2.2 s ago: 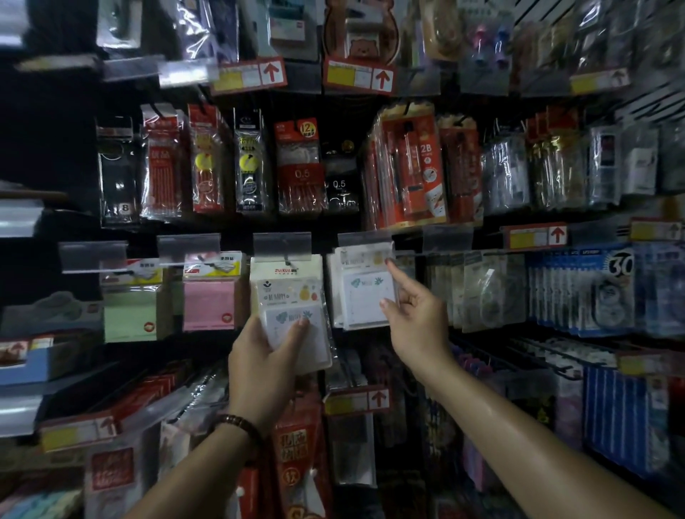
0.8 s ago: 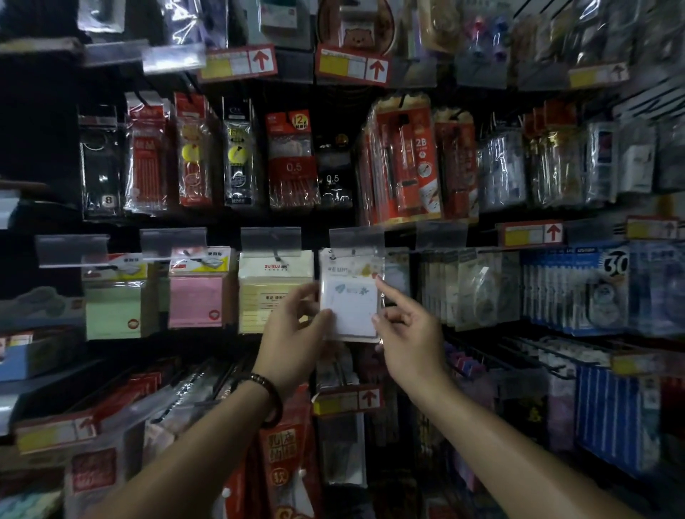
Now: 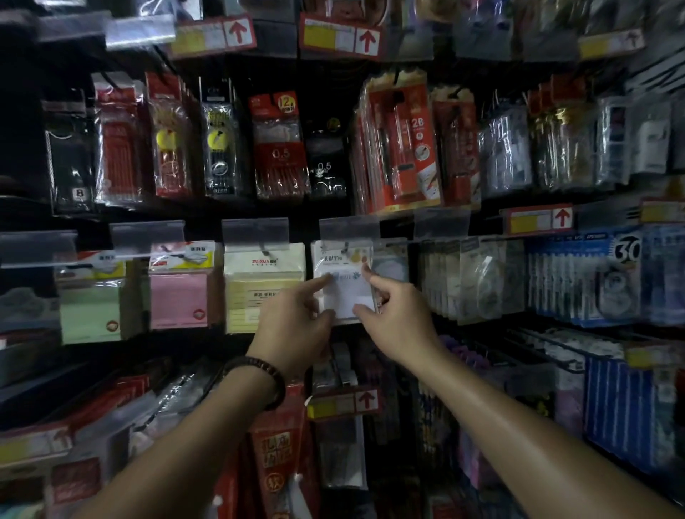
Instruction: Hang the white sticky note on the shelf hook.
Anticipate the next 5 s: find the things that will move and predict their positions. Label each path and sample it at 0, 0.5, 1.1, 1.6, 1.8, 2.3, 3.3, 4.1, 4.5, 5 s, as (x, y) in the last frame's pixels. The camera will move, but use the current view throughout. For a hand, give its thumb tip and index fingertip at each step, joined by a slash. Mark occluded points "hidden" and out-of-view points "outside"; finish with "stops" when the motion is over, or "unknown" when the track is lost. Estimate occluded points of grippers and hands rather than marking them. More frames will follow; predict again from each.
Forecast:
white sticky note pack with blue print: hidden hidden hidden hidden hidden outside outside outside outside (341, 354)
white sticky note pack with fruit print: hidden hidden hidden hidden hidden hidden hidden outside outside (267, 378)
left hand: (331, 303)/(328, 264) (328, 321)/(323, 295) outside outside outside outside outside outside outside (256, 400)/(253, 365)
right hand: (357, 303)/(368, 262) (373, 318)/(375, 279) outside outside outside outside outside outside outside (371, 374)/(354, 332)

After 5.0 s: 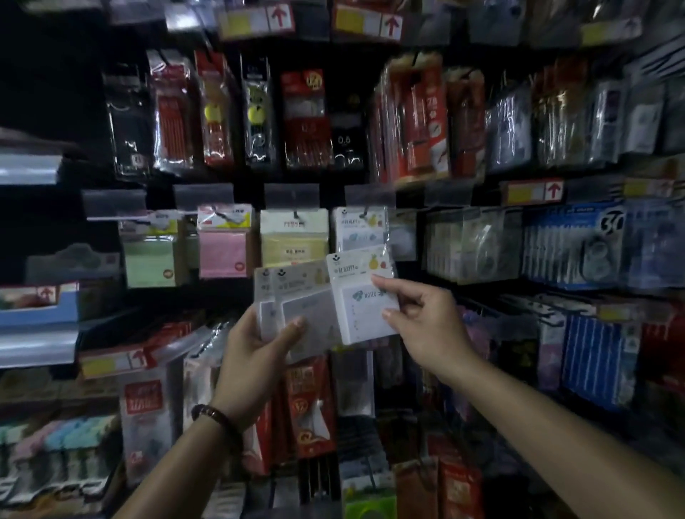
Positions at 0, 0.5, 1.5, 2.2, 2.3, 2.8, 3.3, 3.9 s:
white sticky note pack with blue print: (363, 294) (366, 244) (362, 240) hidden hidden hidden hidden hidden
white sticky note pack with fruit print: (306, 308) (304, 273) (323, 269) (371, 253) (372, 245) (365, 241) (360, 240) (362, 217)
white sticky note pack with blue print: (265, 305) (261, 265) (285, 265) (320, 271) (316, 271) (312, 270) (310, 272) (349, 266)
left hand: (297, 325)/(293, 300) (290, 285)/(284, 262) (312, 279)/(305, 258) (328, 272)/(324, 256) (322, 271)/(319, 254) (317, 271)/(312, 255) (314, 273)/(306, 256) (342, 270)/(337, 256)
right hand: (385, 310)/(374, 276) (388, 263)/(381, 229) (379, 252)/(374, 217) (385, 273)/(390, 230) (387, 267)/(392, 226) (379, 256)/(385, 221) (369, 249)/(375, 217) (362, 283)/(381, 232)

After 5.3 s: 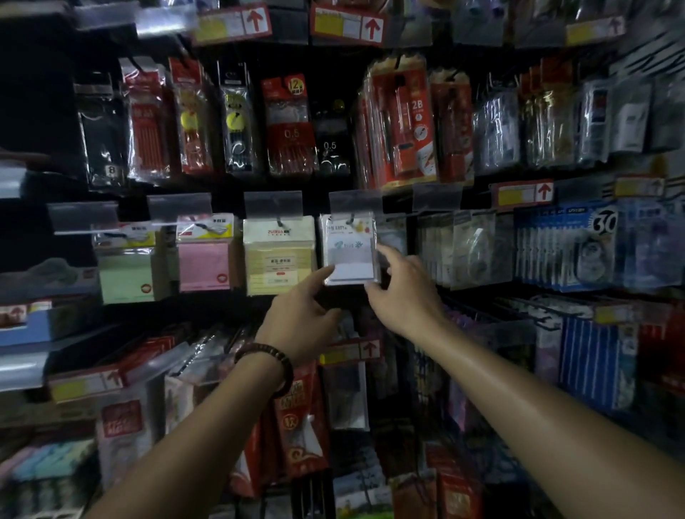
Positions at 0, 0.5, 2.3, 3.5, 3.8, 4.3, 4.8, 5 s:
white sticky note pack with fruit print: hidden hidden hidden outside (376, 494) (360, 320) (355, 247) (354, 249)
white sticky note pack with pink pad: hidden hidden hidden outside (326, 508) (299, 341) (288, 287) (292, 279)
left hand: (338, 306)/(332, 260) outside unknown
right hand: (368, 279)/(377, 241) outside unknown

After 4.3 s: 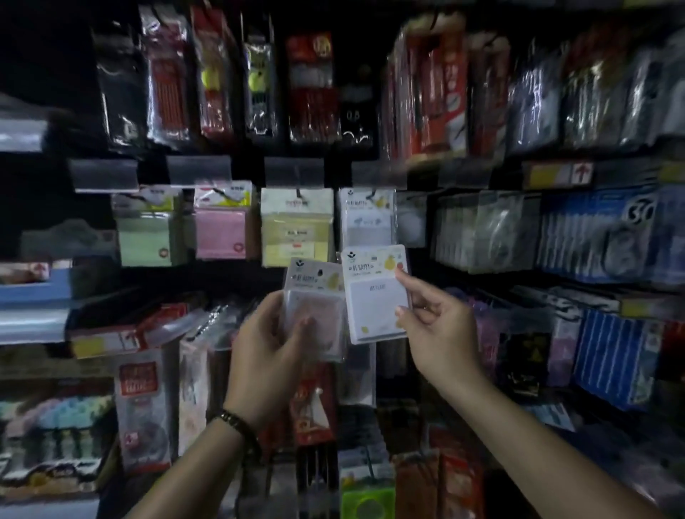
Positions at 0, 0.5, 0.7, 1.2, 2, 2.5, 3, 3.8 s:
white sticky note pack with fruit print: (377, 293) (376, 220) (373, 222) (365, 220) hidden hidden hidden hidden
white sticky note pack with pink pad: (315, 309) (305, 255) (310, 248) (326, 252) (381, 223) (373, 223) (365, 220) hidden
left hand: (311, 313)/(310, 297) (298, 263)/(298, 245) (304, 256)/(303, 239) (321, 257)/(319, 238) (365, 245)/(345, 219) (371, 261)/(358, 218) (355, 278)/(354, 259) outside
right hand: (399, 310)/(397, 271) (396, 235)/(395, 197) (395, 236)/(396, 205) (379, 229)/(382, 199) (393, 246)/(395, 205) (389, 237)/(388, 199) (365, 254)/(380, 198) outside

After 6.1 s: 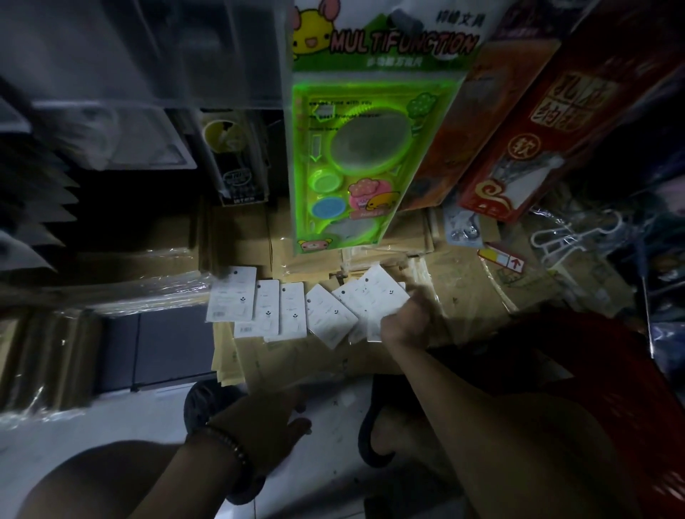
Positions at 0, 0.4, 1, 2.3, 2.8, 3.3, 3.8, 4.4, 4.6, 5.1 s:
white sticky note pack with green border: (383, 296) (376, 297) (326, 396) hidden hidden hidden hidden hidden hidden hidden
right hand: (391, 318)/(412, 296) (397, 311)/(395, 305) (335, 421)/(322, 402) unknown

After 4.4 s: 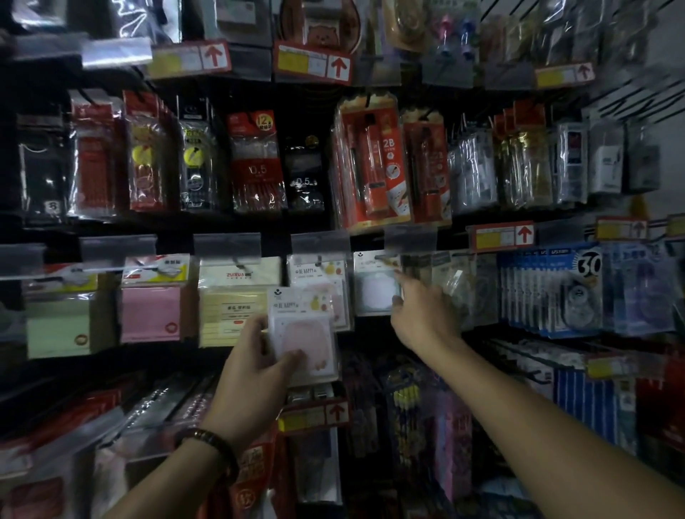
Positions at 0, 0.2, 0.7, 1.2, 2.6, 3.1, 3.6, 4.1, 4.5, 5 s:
white sticky note pack with pink pad: (303, 334) (311, 327) (321, 292) (320, 293) hidden hidden hidden hidden hidden hidden
left hand: (300, 350)/(292, 321) (305, 342)/(295, 315) (311, 323)/(298, 286) (309, 324)/(303, 274) outside outside outside outside outside outside
right hand: (396, 295)/(393, 266) (370, 304)/(373, 283) (346, 303)/(350, 257) (339, 301)/(344, 261) outside outside outside outside outside outside

